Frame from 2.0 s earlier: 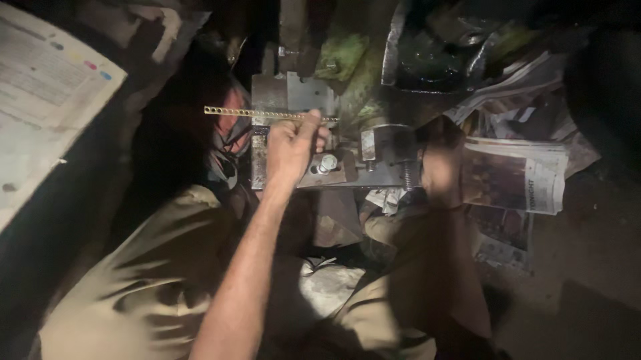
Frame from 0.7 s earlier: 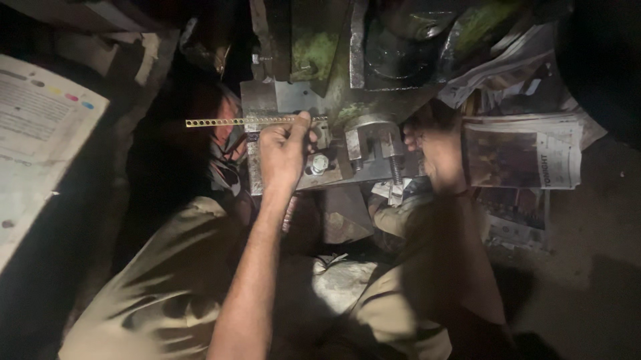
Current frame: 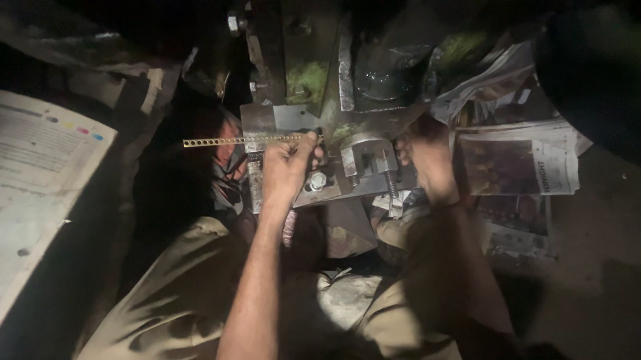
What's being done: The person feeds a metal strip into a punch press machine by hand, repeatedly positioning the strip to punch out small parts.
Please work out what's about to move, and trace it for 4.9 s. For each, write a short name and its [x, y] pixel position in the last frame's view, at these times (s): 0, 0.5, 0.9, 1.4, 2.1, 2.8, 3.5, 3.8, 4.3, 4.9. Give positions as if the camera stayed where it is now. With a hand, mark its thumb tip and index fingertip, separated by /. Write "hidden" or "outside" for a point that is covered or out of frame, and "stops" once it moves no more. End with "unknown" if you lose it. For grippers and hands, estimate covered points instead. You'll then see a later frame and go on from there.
perforated brass strip: [280, 138] [275, 143] [275, 142] [270, 143] [265, 144] [260, 141] [253, 145] [250, 146] [246, 146] [242, 143]
right hand: [409, 128]/[406, 124] [410, 125]/[405, 131] [407, 124]/[401, 129] [401, 124]/[398, 129] [402, 129]/[404, 124] [399, 126]/[401, 116] [396, 121]/[415, 103] [399, 134]/[403, 124] [397, 127]/[406, 117] [395, 127]/[404, 110]

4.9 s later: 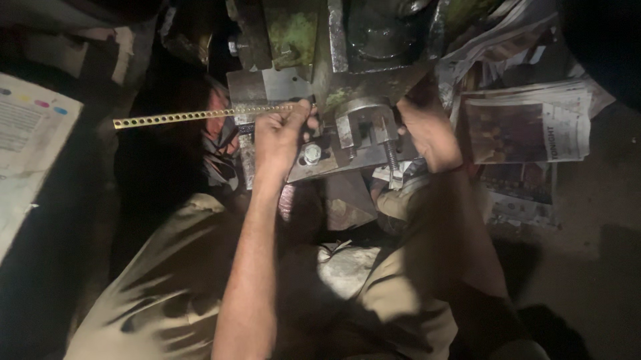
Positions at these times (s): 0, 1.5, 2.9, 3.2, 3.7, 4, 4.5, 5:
perforated brass strip: [228, 112] [223, 118] [203, 112] [194, 115] [188, 112] [190, 114] [180, 115] [179, 113]
left hand: [307, 102]/[315, 111] [306, 102]/[314, 114] [286, 95]/[293, 101] [289, 97]/[300, 109] [280, 94]/[292, 108] [276, 96]/[289, 110] [266, 98]/[278, 113] [265, 96]/[278, 114]
right hand: [395, 88]/[404, 69] [384, 97]/[389, 106] [469, 160]/[463, 156] [473, 158]/[469, 154] [487, 168]/[485, 163] [494, 190]/[492, 186] [481, 128]/[470, 120] [464, 111]/[456, 129]

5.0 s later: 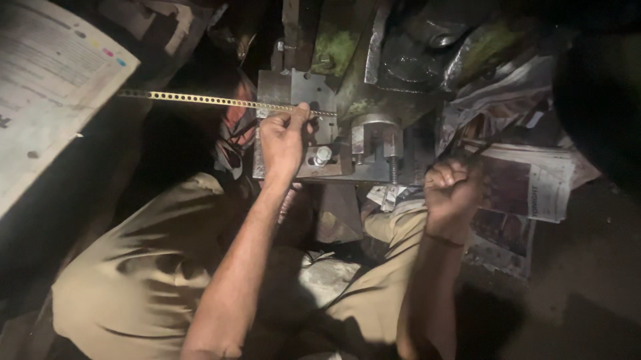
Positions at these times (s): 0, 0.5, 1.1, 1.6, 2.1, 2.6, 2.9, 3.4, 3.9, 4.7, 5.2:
perforated brass strip: [225, 102] [226, 99] [224, 101] [223, 100] [241, 109] [249, 214] outside hidden hidden hidden hidden
plain brass strip: [479, 152] [489, 168] [483, 156] [480, 155] hidden hidden hidden [479, 240] [509, 191] [471, 129] [459, 137]
left hand: [303, 105]/[310, 124] [300, 105]/[306, 118] [294, 105]/[301, 116] [295, 104]/[302, 116] [251, 106]/[256, 101] [307, 194]/[321, 199] outside/[65, 209] [373, 247]/[370, 244] [344, 151]/[340, 151] [347, 130]/[344, 129] [348, 132]/[348, 131]
right hand: [477, 161]/[466, 175] [491, 162]/[483, 153] [478, 155]/[472, 153] [478, 159]/[476, 147] [486, 177]/[481, 170] [411, 153]/[406, 146] [406, 185]/[402, 179] [453, 237]/[442, 231] [488, 169]/[468, 163] [471, 122]/[451, 130] [474, 131]/[453, 136]

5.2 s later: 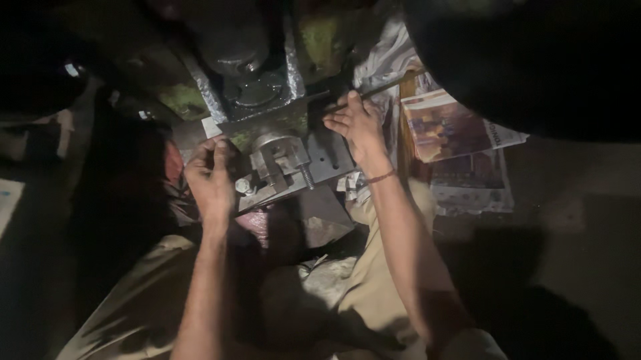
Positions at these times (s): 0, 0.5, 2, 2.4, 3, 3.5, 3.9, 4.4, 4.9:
plain brass strip: [346, 101] [347, 106] [371, 96] [369, 95] [373, 91] [366, 99] [359, 98] [365, 98] [358, 103]
right hand: [354, 90]/[342, 102] [352, 96]/[342, 106] [373, 103]/[359, 97] [357, 95]/[346, 94] [369, 94]/[358, 93] [347, 99]/[340, 102] [320, 127]/[331, 103] [329, 131]/[329, 109] [323, 126]/[320, 114]

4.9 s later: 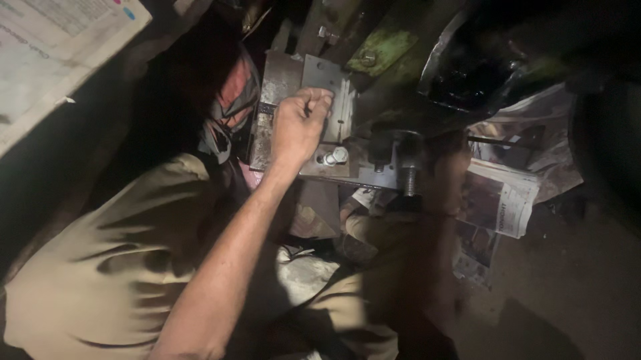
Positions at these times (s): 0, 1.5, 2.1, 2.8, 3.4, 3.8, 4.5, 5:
plain brass strip: [474, 139] [476, 137] [476, 132] [468, 131] [462, 137] [461, 132] [453, 132] [446, 131]
left hand: [326, 97]/[329, 96] [328, 97]/[329, 96] [348, 104]/[340, 113] [343, 102]/[338, 110] [340, 104]/[334, 114] [341, 102]/[335, 111] [337, 102]/[330, 110] [333, 101]/[328, 107]
right hand: [423, 139]/[429, 127] [427, 139]/[450, 124] [451, 128]/[445, 125] [459, 135]/[449, 121] [449, 139]/[436, 133] [456, 132]/[435, 131] [461, 131]/[444, 129] [452, 138]/[436, 128]

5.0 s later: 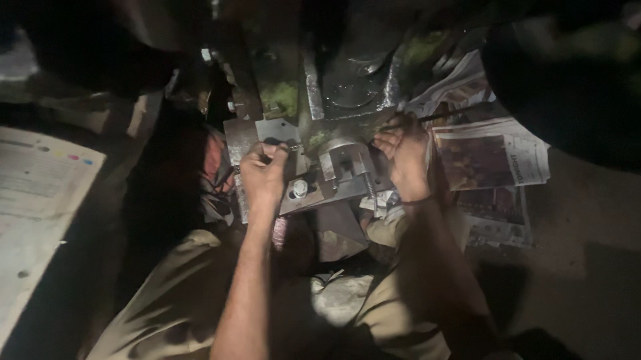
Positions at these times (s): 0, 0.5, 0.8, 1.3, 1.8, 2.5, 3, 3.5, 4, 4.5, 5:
left hand: [283, 147]/[282, 154] [289, 147]/[294, 158] [286, 147]/[290, 158] [283, 147]/[281, 156] [284, 145]/[289, 157] [282, 146]/[289, 158] [279, 145]/[283, 157] [275, 143]/[284, 154] [276, 145]/[284, 156] [268, 145]/[280, 158] [262, 147]/[278, 155]
right hand: [413, 125]/[395, 123] [410, 122]/[393, 124] [412, 123]/[392, 128] [409, 126]/[394, 125] [412, 120]/[401, 116] [408, 124]/[405, 111] [417, 114]/[404, 106] [413, 115]/[404, 118] [412, 112]/[402, 106] [409, 114]/[402, 115] [414, 113]/[402, 112]

